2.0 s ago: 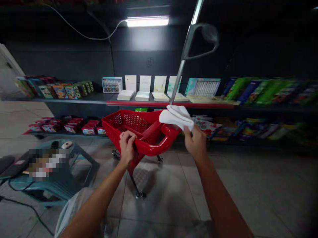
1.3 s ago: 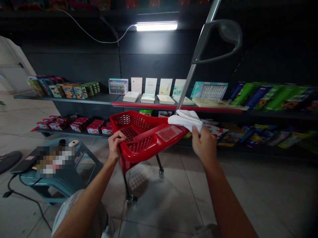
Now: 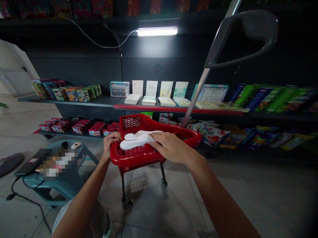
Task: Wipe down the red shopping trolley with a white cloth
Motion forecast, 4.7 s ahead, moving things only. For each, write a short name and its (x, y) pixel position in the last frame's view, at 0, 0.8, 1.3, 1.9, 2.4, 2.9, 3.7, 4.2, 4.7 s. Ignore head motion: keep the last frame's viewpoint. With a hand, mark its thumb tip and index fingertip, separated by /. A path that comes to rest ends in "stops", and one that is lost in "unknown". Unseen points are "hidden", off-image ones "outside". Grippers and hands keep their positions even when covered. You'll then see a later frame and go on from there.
red shopping trolley: (145, 147) (145, 146) (145, 140) (144, 146) (135, 144) (123, 145) (126, 142) (131, 142) (138, 142)
white cloth: (139, 139) (176, 139) (175, 141) (211, 136) (178, 119) (149, 129) (139, 134) (141, 134) (162, 134)
left hand: (118, 140)/(118, 143) (101, 133)/(109, 131) (156, 153)/(161, 145) (134, 148)/(141, 143) (116, 145)/(124, 140) (95, 141)/(106, 137) (124, 158)/(126, 154) (109, 147)/(107, 146) (113, 139)/(104, 136)
right hand: (149, 141)/(145, 143) (186, 145)/(180, 142) (190, 151)/(181, 147) (223, 130)/(218, 131) (208, 124)/(181, 118) (147, 137)/(148, 129) (143, 145)/(136, 137) (147, 143)/(141, 135) (167, 140)/(162, 133)

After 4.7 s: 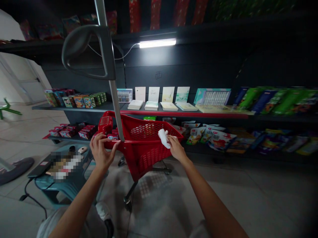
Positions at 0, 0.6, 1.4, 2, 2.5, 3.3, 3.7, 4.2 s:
red shopping trolley: (141, 145) (144, 143) (147, 142) (148, 141) (147, 139) (147, 139) (149, 140) (149, 140)
white cloth: (164, 138) (165, 137) (164, 139) (170, 138) (174, 138) (171, 138) (204, 142) (173, 142)
left hand: (117, 143)/(109, 140) (117, 132)/(111, 129) (132, 140)/(118, 134) (132, 143)/(132, 129) (127, 139)/(125, 127) (127, 140)/(126, 128) (128, 140)/(127, 128) (132, 141)/(131, 128)
right hand: (169, 144)/(165, 137) (170, 143)/(167, 137) (164, 145)/(169, 138) (177, 145)/(175, 137) (178, 144)/(179, 137) (176, 145)/(174, 138) (203, 146)/(202, 147) (166, 144)/(163, 146)

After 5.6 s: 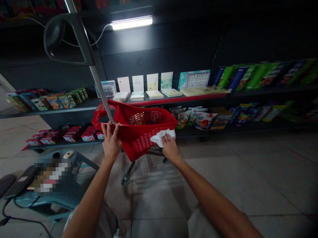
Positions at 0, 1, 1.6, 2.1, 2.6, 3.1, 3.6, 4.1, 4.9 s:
white cloth: (162, 138) (138, 138) (134, 146) (131, 153) (148, 124) (145, 126) (162, 126) (161, 132) (160, 133)
left hand: (117, 139)/(119, 123) (118, 136)/(117, 124) (123, 136)/(119, 124) (123, 135)/(119, 123) (122, 136)/(119, 124) (120, 136)/(116, 123) (118, 136)/(114, 123) (122, 143)/(111, 127) (135, 147)/(130, 131)
right hand: (164, 145)/(161, 137) (139, 138)/(139, 135) unknown

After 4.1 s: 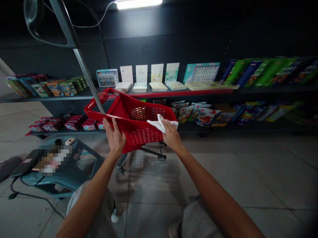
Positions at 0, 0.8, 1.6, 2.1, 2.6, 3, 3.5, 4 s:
red shopping trolley: (135, 124) (134, 124) (133, 125) (131, 126) (131, 129) (133, 128) (132, 130) (135, 132)
white cloth: (161, 124) (160, 126) (155, 132) (155, 139) (154, 148) (158, 145) (171, 131) (161, 148)
left hand: (122, 133)/(112, 116) (134, 138)/(130, 122) (135, 133)/(125, 123) (131, 131)/(118, 122) (140, 135)/(125, 126) (137, 136)/(126, 128) (154, 147)/(156, 137) (156, 153)/(153, 149)
right hand: (165, 132)/(161, 120) (164, 133)/(160, 123) (163, 136)/(158, 130) (165, 144)/(158, 137) (165, 155)/(155, 147) (167, 149)/(163, 147) (173, 136)/(168, 133) (158, 150)/(160, 152)

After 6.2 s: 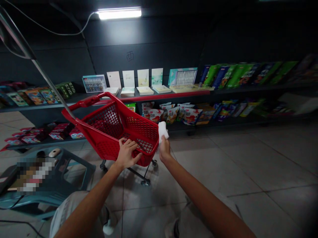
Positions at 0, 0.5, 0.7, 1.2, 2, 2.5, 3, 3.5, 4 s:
red shopping trolley: (118, 134) (118, 135) (118, 135) (122, 139) (130, 138) (134, 134) (131, 133) stops
white cloth: (162, 131) (163, 131) (158, 128) (155, 130) (157, 129) (155, 130) (149, 135) (150, 134) (152, 131)
left hand: (142, 153)/(139, 151) (138, 151)/(135, 156) (137, 150)/(134, 158) (137, 155)/(132, 163) (133, 150)/(128, 157) (126, 141)/(128, 142) (115, 138)/(107, 128) (111, 140)/(107, 129) (112, 140)/(107, 130)
right hand: (163, 135)/(158, 135) (162, 134)/(160, 129) (159, 132)/(159, 125) (158, 134)/(155, 127) (160, 134)/(156, 126) (159, 137)/(154, 128) (154, 142)/(148, 135) (149, 143)/(145, 133) (150, 136)/(152, 132)

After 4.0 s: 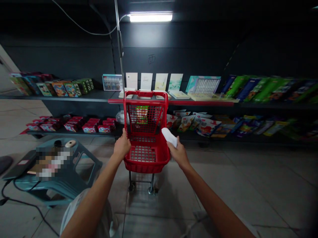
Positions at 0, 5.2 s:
red shopping trolley: (145, 136) (153, 135)
white cloth: (169, 137) (139, 159)
left hand: (128, 140)/(123, 129) (134, 134)/(133, 126)
right hand: (168, 142)/(170, 138) (131, 154)/(130, 155)

